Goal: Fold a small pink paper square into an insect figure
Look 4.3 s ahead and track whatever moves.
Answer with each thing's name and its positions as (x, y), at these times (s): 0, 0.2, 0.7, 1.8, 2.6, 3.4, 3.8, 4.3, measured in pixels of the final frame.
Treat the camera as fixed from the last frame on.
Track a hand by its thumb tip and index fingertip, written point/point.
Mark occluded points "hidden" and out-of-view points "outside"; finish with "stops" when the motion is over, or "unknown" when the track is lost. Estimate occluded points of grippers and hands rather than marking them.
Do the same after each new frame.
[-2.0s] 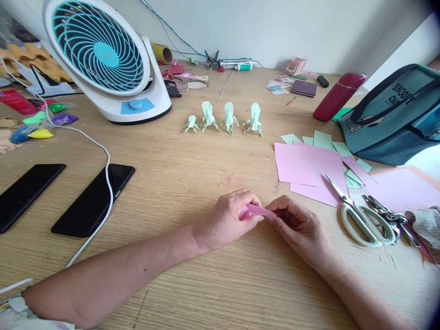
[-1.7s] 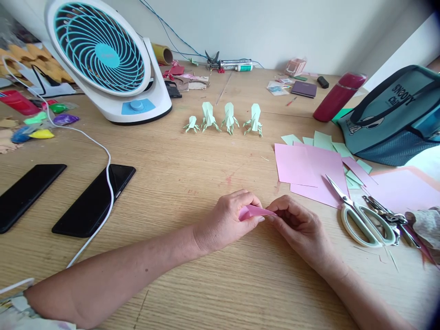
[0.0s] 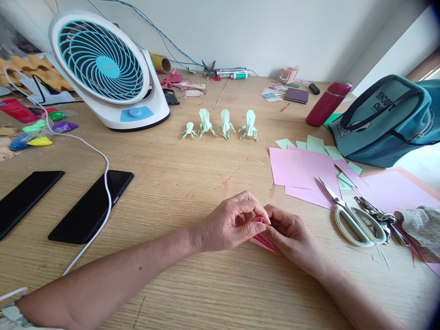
folded pink origami paper: (261, 238) (261, 240) (259, 245) (262, 250) (258, 236) (254, 220) (254, 217) (256, 220)
left hand: (268, 228)/(268, 229) (261, 220)/(269, 228) (257, 217)/(267, 226) (258, 219)/(266, 227) (260, 212)/(259, 220) (257, 204)/(254, 209) (263, 205)/(256, 213) (269, 216)/(259, 217)
right hand: (258, 223)/(257, 229) (258, 226)/(258, 232) (257, 228)/(258, 235) (255, 230)/(261, 239) (257, 224)/(256, 228) (270, 219)/(267, 217) (264, 224)/(258, 221) (264, 221)/(264, 224)

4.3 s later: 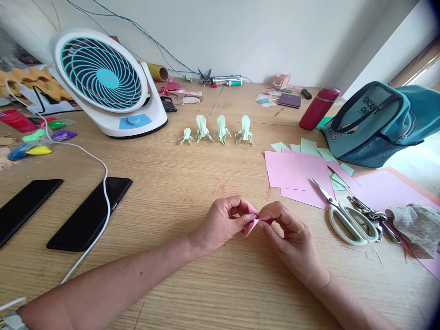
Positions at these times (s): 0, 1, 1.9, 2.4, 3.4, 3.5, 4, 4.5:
folded pink origami paper: (252, 222) (254, 215) (255, 220) (256, 222) (257, 219) (257, 217) (259, 220) (261, 214)
left hand: (264, 218)/(255, 219) (258, 216)/(261, 220) (257, 218)/(259, 223) (253, 221)/(256, 227) (254, 214)/(256, 220) (252, 211)/(255, 216) (257, 219)/(260, 224) (254, 220)/(260, 227)
right hand: (260, 222)/(260, 226) (260, 220)/(261, 225) (262, 222)/(260, 226) (262, 224)/(260, 228) (265, 220)/(262, 224) (267, 218)/(264, 222) (265, 222)/(260, 224) (269, 213)/(267, 208)

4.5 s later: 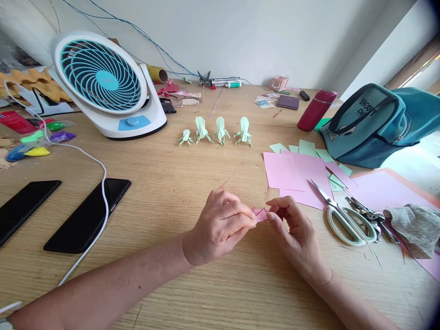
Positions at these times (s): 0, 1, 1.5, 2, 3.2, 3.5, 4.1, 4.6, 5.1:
folded pink origami paper: (259, 214) (259, 215) (257, 211) (256, 215) (256, 220) (259, 221) (262, 220) (255, 230) (253, 233)
left hand: (253, 221)/(259, 228) (261, 225)/(256, 213) (253, 220)/(257, 205) (248, 216)/(263, 207) (264, 234)/(264, 215) (252, 231)/(264, 216) (254, 227)/(265, 218) (262, 215)/(265, 220) (264, 222)/(274, 222)
right hand: (268, 213)/(266, 208) (263, 218)/(265, 204) (261, 217)/(260, 205) (261, 217)/(258, 210) (263, 220)/(260, 218) (268, 214)/(267, 218) (270, 208)/(269, 213) (265, 221)/(259, 223) (263, 223)/(258, 221)

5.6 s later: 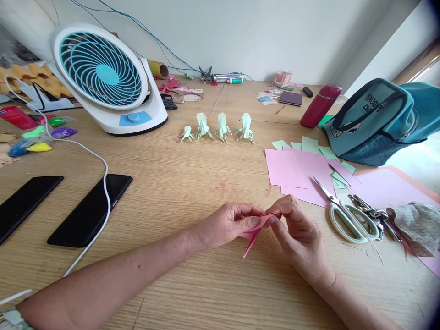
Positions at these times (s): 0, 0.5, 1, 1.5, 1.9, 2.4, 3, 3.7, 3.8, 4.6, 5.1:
folded pink origami paper: (256, 230) (258, 236) (253, 234) (252, 234) (251, 238) (250, 238) (249, 240) stops
left hand: (269, 221)/(277, 222) (272, 225)/(278, 225) (271, 222)/(273, 229) (268, 222)/(275, 225) (270, 222)/(276, 228) (268, 222)/(270, 225) (263, 223)/(267, 234) (260, 220)/(261, 230) (260, 220)/(261, 230) (259, 221)/(267, 225) (261, 221)/(263, 229)

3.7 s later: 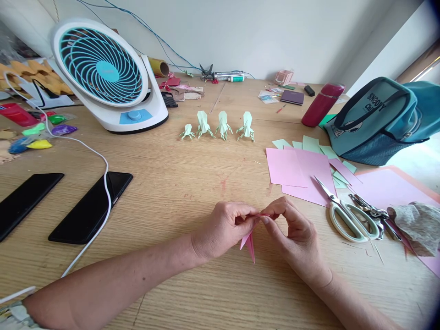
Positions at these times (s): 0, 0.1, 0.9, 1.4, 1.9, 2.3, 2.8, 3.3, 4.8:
folded pink origami paper: (249, 238) (249, 238) (249, 238) (247, 239) (246, 239) (254, 222) (258, 222) (257, 218) (257, 215)
left hand: (261, 219)/(262, 228) (261, 219)/(261, 228) (259, 219)/(267, 223) (261, 220)/(263, 228) (263, 220)/(263, 230) (258, 207)/(260, 201) (270, 221)/(274, 216) (266, 210)/(272, 201) (263, 209)/(252, 218)
right hand: (263, 216)/(264, 221) (263, 217)/(263, 222) (264, 220)/(264, 223) (263, 219)/(265, 223) (261, 220)/(263, 223) (270, 217)/(271, 219) (270, 223)/(270, 222) (267, 224)/(261, 225) (259, 232)/(246, 233)

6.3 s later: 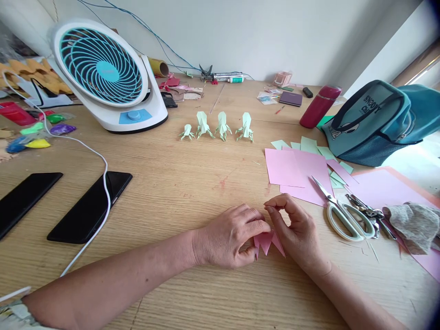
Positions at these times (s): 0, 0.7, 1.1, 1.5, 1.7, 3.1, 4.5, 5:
folded pink origami paper: (267, 239) (256, 212) (253, 214) (254, 214) (254, 218) (256, 216) (256, 213) (261, 215)
left hand: (257, 248)/(273, 238) (251, 208)/(253, 211) (257, 213)/(258, 216) (251, 215)/(260, 210) (255, 212)/(259, 212) (256, 213)/(257, 218) (257, 210)/(254, 212) (252, 208)/(251, 214)
right hand: (270, 207)/(268, 212) (267, 212)/(258, 212) (263, 215)/(261, 216) (265, 215)/(264, 217) (264, 215)/(262, 217) (264, 215)/(261, 216) (270, 213)/(266, 214) (271, 209)/(268, 212)

